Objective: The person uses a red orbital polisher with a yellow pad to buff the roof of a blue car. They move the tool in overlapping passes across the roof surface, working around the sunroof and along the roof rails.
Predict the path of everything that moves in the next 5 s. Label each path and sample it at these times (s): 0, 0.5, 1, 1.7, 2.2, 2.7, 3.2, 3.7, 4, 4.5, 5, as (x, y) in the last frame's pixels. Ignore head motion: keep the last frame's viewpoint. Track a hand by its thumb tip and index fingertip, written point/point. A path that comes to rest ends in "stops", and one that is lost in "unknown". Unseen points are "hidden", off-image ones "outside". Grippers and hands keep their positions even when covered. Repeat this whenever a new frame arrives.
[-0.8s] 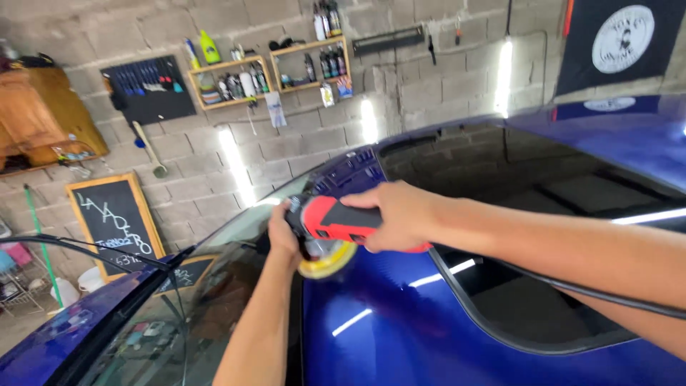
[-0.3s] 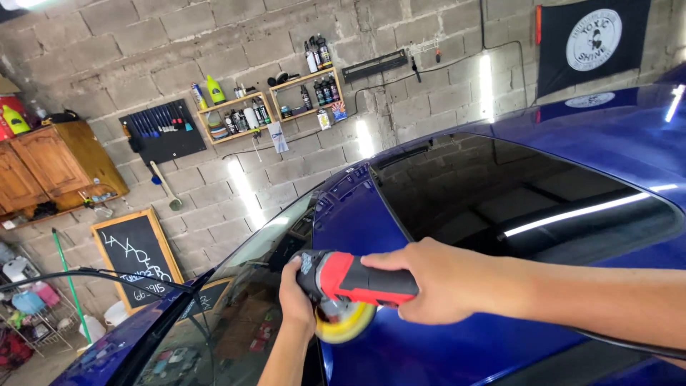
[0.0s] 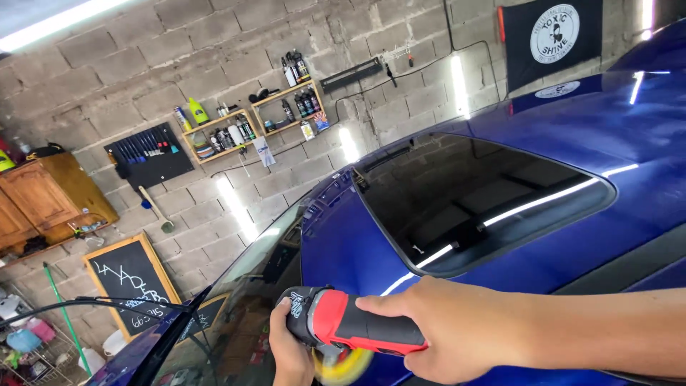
red orbital polisher with yellow pad: (345, 323) (437, 293) (566, 223) outside (685, 179) (570, 236) (456, 285) (378, 327) (364, 334) (377, 330) (415, 331)
left hand: (288, 300)/(313, 295) (366, 258)/(375, 263) (478, 185)/(492, 193) (625, 113)/(628, 137) (583, 137)/(586, 161) (481, 199)/(491, 193) (387, 234)/(401, 242) (326, 276)/(339, 278) (314, 285)/(329, 283) (331, 275)/(345, 273) (360, 256)/(361, 265)
right hand: (415, 355)/(358, 302) (527, 341)/(461, 272) (668, 280)/(604, 205) outside outside outside/(621, 216) outside/(509, 272) outside/(414, 320) outside/(391, 332) outside/(411, 333) outside/(429, 361)

